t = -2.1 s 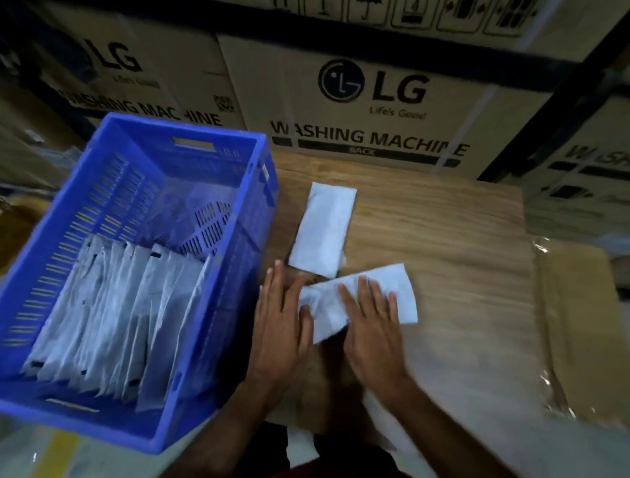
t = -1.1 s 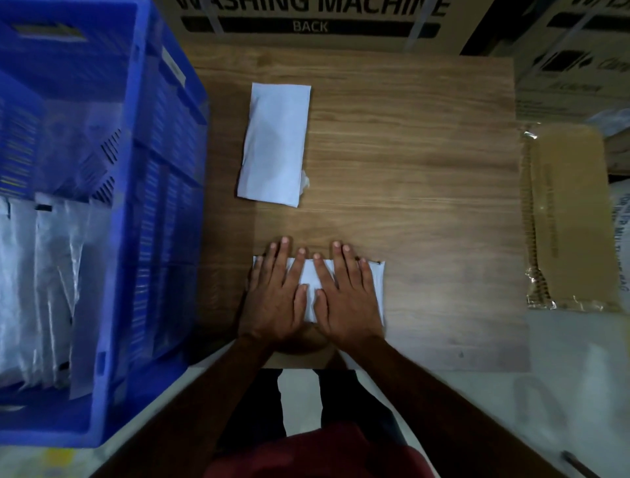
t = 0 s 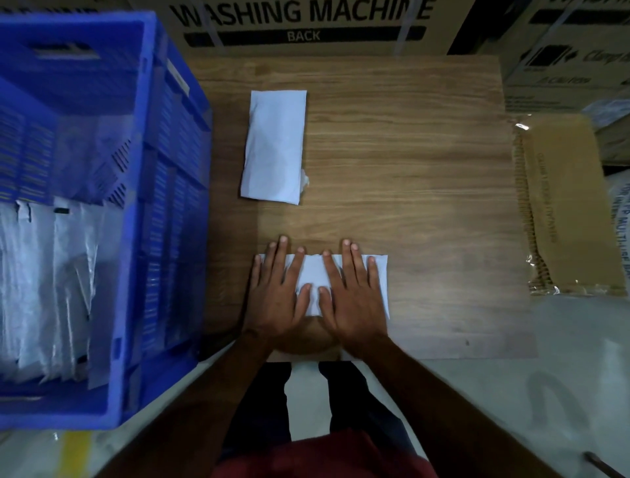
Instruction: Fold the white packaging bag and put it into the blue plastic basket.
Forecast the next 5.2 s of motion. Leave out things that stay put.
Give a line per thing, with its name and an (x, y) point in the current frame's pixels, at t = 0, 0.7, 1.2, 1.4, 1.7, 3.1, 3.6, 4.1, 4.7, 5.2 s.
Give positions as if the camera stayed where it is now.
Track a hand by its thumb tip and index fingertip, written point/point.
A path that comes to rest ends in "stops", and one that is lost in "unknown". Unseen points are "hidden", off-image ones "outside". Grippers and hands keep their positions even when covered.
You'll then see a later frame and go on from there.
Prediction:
white packaging bag: (320, 286) (329, 275) (327, 290) (321, 291) (324, 289) (330, 267) (329, 238) (169, 282) (94, 333) (62, 303)
left hand: (305, 284)/(297, 251) (298, 292)/(306, 248) (292, 270)/(257, 242) (289, 277)/(277, 252) (297, 285)/(291, 252) (288, 291)/(278, 248) (236, 275)/(232, 218) (48, 283)/(55, 232) (106, 288)/(143, 261) (83, 289)/(91, 272)
right hand: (325, 287)/(332, 251) (336, 296)/(343, 255) (365, 280)/(362, 239) (342, 284)/(337, 248) (316, 290)/(315, 252) (319, 283)/(296, 248) (317, 240)/(307, 191) (151, 273)/(152, 212) (80, 318)/(93, 261) (39, 285)/(60, 236)

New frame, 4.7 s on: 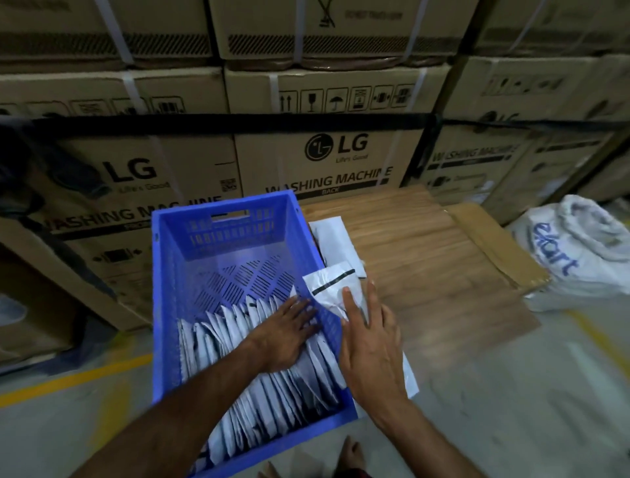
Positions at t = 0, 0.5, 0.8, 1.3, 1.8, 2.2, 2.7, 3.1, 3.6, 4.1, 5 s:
white packaging bag: (361, 333) (312, 340) (298, 347) (298, 346) (303, 355) (302, 354) (302, 355) hidden hidden hidden hidden
white packaging bag: (337, 246) (337, 246) (337, 246) (337, 246) (337, 246) (337, 246) (337, 246) (337, 246) (337, 246) (338, 245) (406, 316)
left hand: (294, 350)/(299, 333) (285, 352)/(280, 343) (278, 359)/(287, 340) (267, 363)/(272, 347) (187, 360)/(202, 336) (192, 355)/(200, 328) (193, 356)/(200, 332) (223, 342)/(231, 314) (343, 272)/(337, 248) (368, 273)/(353, 250) (396, 321)/(382, 302)
right hand: (349, 328)/(349, 293) (298, 332)/(298, 300) (290, 328)/(298, 307) (302, 347)/(309, 312) (283, 344)/(304, 318) (247, 354)/(303, 322) (239, 365)/(305, 319) (259, 331)/(294, 278) (360, 278)/(369, 260) (324, 267)/(331, 239) (416, 317)/(403, 292)

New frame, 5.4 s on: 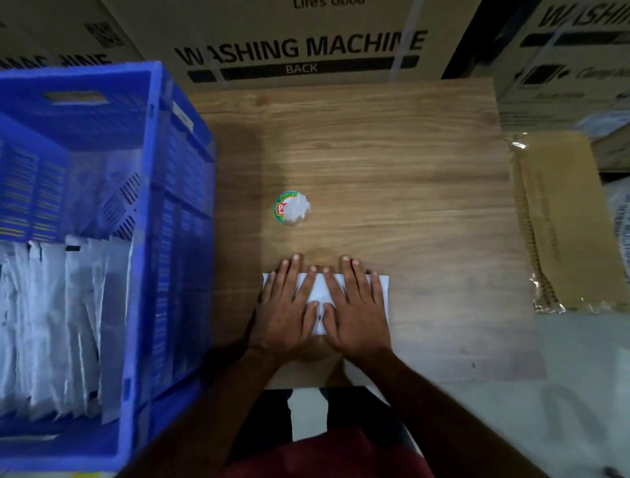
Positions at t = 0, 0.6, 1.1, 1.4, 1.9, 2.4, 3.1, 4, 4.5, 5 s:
white packaging bag: (325, 304) (335, 304) (324, 304) (323, 306) (327, 297) (325, 324) (319, 315) (318, 309) (321, 269) (277, 237)
left hand: (311, 303)/(308, 270) (334, 304)/(335, 270) (307, 302)/(296, 268) (313, 316)/(299, 274) (305, 317)/(316, 278) (284, 299)/(285, 252) (296, 316)/(291, 281) (289, 330)/(280, 291) (278, 332)/(278, 285) (138, 309)/(134, 247)
right hand: (328, 305)/(331, 268) (363, 295)/(373, 261) (331, 300)/(337, 266) (332, 302)/(336, 266) (346, 317)/(349, 276) (370, 307)/(361, 264) (316, 320)/(315, 283) (320, 333)/(298, 299) (322, 298)/(307, 266) (261, 267)/(261, 217)

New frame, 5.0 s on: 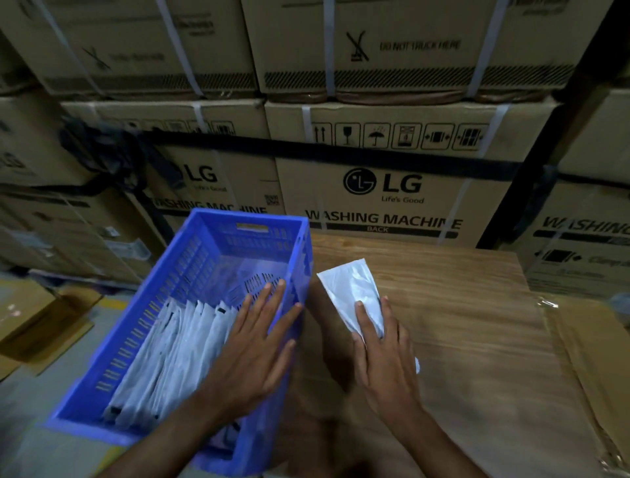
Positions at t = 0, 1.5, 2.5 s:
white packaging bag: (369, 320) (223, 338) (239, 368)
left hand: (291, 339)/(297, 304) (218, 364)/(239, 352) (152, 331)/(175, 326)
right hand: (359, 336)/(361, 306) (211, 337)/(236, 320) (237, 375)/(262, 336)

